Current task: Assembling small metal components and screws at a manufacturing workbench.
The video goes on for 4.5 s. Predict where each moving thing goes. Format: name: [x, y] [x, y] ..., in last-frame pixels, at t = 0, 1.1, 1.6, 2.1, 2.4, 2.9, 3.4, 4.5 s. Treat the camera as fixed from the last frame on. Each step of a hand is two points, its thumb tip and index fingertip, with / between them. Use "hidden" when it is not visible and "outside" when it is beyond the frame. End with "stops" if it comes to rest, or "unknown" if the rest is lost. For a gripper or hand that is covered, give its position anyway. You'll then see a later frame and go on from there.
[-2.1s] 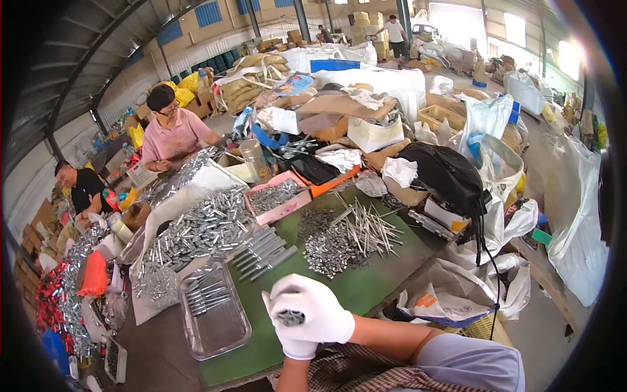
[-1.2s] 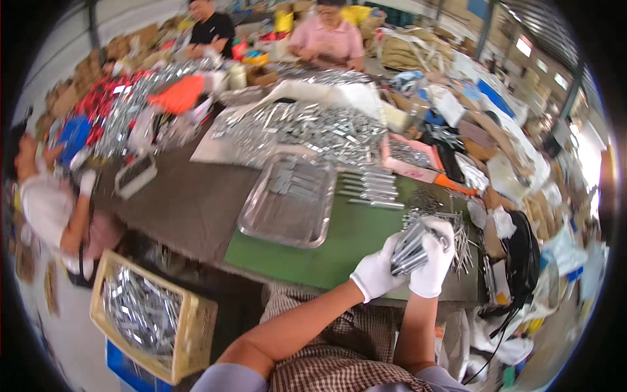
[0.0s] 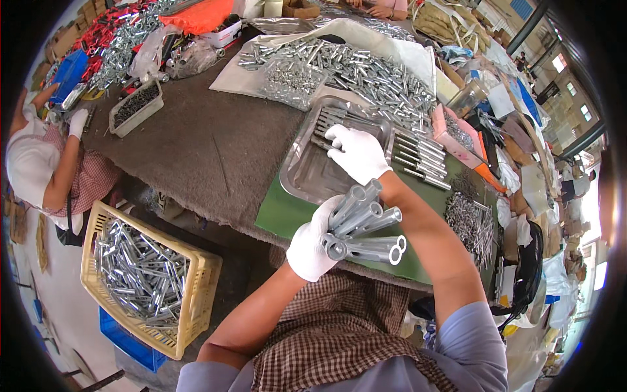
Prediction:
bundle of silver metal tubes: [361, 229] [346, 212] [336, 202] [285, 194] [282, 195] [283, 199] [307, 200] [342, 221]
thin metal rod with cylindrical head: [328, 148] [380, 219] [440, 189] [415, 189] [407, 182] [410, 184] [413, 187] hidden
thin metal rod with cylindrical head: hidden [335, 143] [335, 143] [335, 143] [335, 143] [335, 143] [319, 145] [347, 173]
left hand: [347, 238]/[334, 196] [338, 233]/[337, 195] [330, 224]/[311, 184] [308, 214]/[289, 190] [309, 216]/[286, 190] [312, 216]/[289, 194] [326, 224]/[295, 191] [346, 235]/[321, 192]
right hand: [330, 153]/[331, 141] [364, 238]/[359, 213] [419, 208]/[427, 179] [442, 201]/[444, 192] [434, 192]/[444, 178] [380, 158]/[381, 154] [327, 146]/[326, 143] [359, 190]/[351, 165]

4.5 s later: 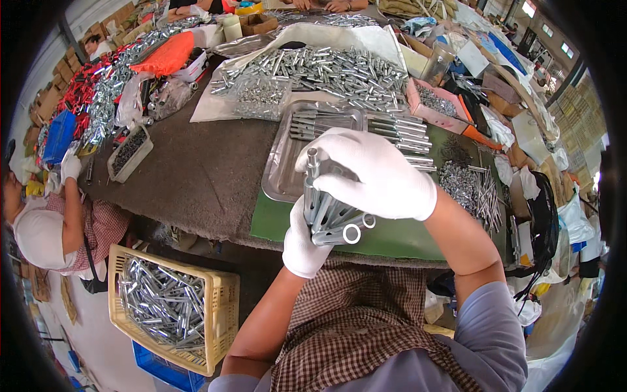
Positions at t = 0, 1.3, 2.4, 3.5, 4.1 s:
bundle of silver metal tubes: [333, 216] [349, 220] [325, 197] [299, 194] [292, 201]
thin metal rod with cylindrical head: [309, 137] [311, 139] [363, 173] [382, 172] [395, 176]
silver metal tube: hidden hidden [341, 197] [434, 151] [419, 176]
left hand: [341, 228]/[306, 192] [339, 230]/[313, 197] [333, 221]/[303, 185] [319, 218]/[284, 188] [326, 225]/[283, 195]
right hand: [325, 182]/[313, 161] [310, 141]/[312, 136] [352, 196]/[346, 167] [429, 151]/[422, 129] [427, 179]/[429, 172]

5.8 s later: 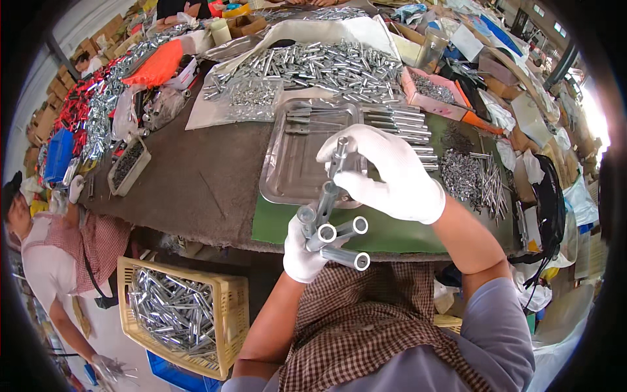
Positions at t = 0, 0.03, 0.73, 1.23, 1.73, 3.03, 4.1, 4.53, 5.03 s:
bundle of silver metal tubes: [329, 233] [329, 234] [338, 236] [332, 224] [322, 211] [357, 192] [327, 205] [319, 203] [322, 207]
thin metal rod with cylindrical head: [312, 131] [312, 131] [312, 131] [306, 136] [343, 143] hidden hidden hidden hidden
thin metal rod with cylindrical head: [313, 122] [313, 122] [313, 122] [313, 122] [313, 122] hidden [304, 123] [395, 142] [349, 176]
left hand: [346, 237]/[321, 203] [347, 237]/[321, 202] [340, 242]/[319, 210] [345, 236]/[313, 203] [343, 235]/[304, 200] [358, 217]/[329, 177] [346, 231]/[309, 198] [343, 225]/[304, 193] [341, 223]/[293, 198]
right hand: [342, 177]/[331, 157] [342, 177]/[331, 157] [326, 135]/[315, 130] [305, 138]/[302, 129] [355, 140]/[332, 104] [371, 169]/[352, 153] [310, 126]/[306, 114] [415, 129]/[401, 85] [351, 186]/[343, 164]

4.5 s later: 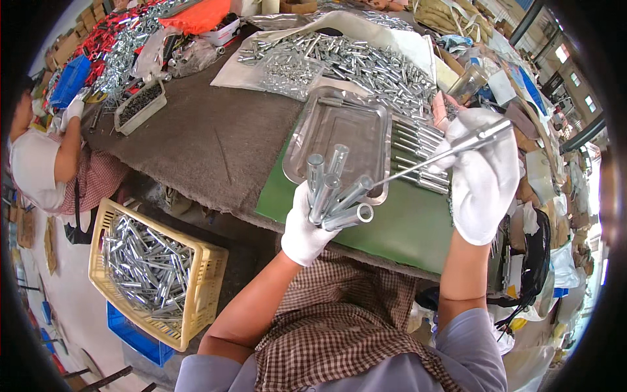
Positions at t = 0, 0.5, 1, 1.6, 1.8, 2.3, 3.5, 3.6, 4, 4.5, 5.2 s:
bundle of silver metal tubes: [334, 193] [336, 199] [338, 204] [332, 200] [329, 196] [326, 188] [323, 183] [371, 208] [440, 231] [427, 220] [435, 208]
thin metal rod with cylindrical head: [446, 154] [389, 172] [379, 187] hidden hidden hidden hidden hidden hidden hidden hidden
thin metal rod with cylindrical head: [349, 106] [349, 106] [349, 106] [341, 106] [338, 111] [440, 158] hidden hidden hidden hidden hidden
left hand: [352, 221]/[321, 179] [349, 219]/[310, 181] [350, 222]/[314, 186] [347, 221]/[312, 186] [345, 219]/[310, 182] [343, 212]/[309, 177] [341, 206]/[313, 176] [355, 213]/[345, 186] [413, 241]/[418, 204] [394, 233]/[417, 192] [405, 209]/[423, 183]
right hand: [461, 148]/[460, 107] [381, 184]/[381, 160] [375, 199]/[368, 177] [339, 111]/[340, 104] [337, 114]/[339, 108] [455, 148]/[466, 79] [360, 228]/[391, 147] [353, 250]/[396, 154] [451, 221]/[457, 215] [434, 221]/[447, 204] [426, 240]/[449, 213]

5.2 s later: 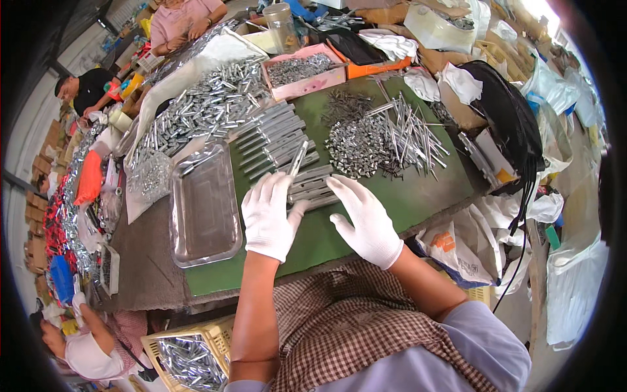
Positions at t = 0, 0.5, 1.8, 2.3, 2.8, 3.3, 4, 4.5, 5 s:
thin metal rod with cylindrical head: [198, 162] [198, 162] [198, 162] [198, 162] [198, 162] [198, 162] [207, 159] [223, 182] [299, 239]
silver metal tube: hidden hidden hidden hidden [160, 327] [187, 159] [198, 181] [213, 207] [281, 255]
left hand: [298, 205]/[288, 173] [276, 190]/[280, 170] [207, 350]/[202, 349] [194, 357]/[189, 357] [170, 326]/[157, 320] [191, 166]/[186, 161] [202, 171]/[197, 163] [232, 204]/[235, 197] [291, 240]/[302, 236]
right hand: [337, 218]/[333, 178] [333, 216]/[330, 185] [344, 185]/[339, 170] [313, 149]/[310, 146] [303, 165]/[303, 165] [330, 229]/[323, 224] [328, 231]/[321, 227] [326, 231]/[318, 220] [320, 243]/[304, 226]

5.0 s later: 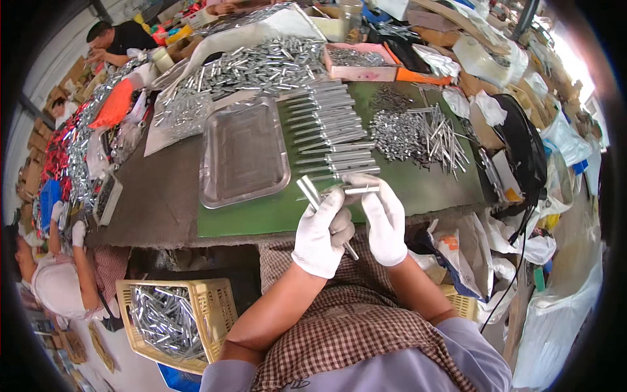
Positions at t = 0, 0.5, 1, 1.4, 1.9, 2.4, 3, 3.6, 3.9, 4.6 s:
thin metal rod with cylindrical head: [343, 192] [346, 195] [413, 172] [376, 202] [379, 210] [379, 220] hidden hidden hidden hidden
silver metal tube: [319, 206] [320, 208] [341, 223] [348, 230] [353, 232] [356, 234] [374, 230] [374, 203] [373, 194] [372, 190]
small slim metal tool: hidden hidden hidden hidden hidden hidden hidden hidden [396, 68] [385, 135]
left hand: [334, 192]/[344, 193] [344, 197]/[344, 190] [346, 229]/[344, 208] [360, 237]/[348, 217] [364, 243]/[351, 221] [368, 245]/[357, 224] [369, 249]/[348, 194] [370, 212]/[372, 194] [370, 204]/[369, 188] [369, 200]/[369, 185]
right hand: [362, 199]/[350, 181] [357, 196]/[358, 175] [433, 166]/[438, 118] [377, 211]/[379, 161] [376, 223]/[372, 181] [378, 230]/[370, 197] [371, 241]/[376, 214] [403, 77]/[406, 65] [401, 70]/[402, 64] [380, 138]/[379, 131]

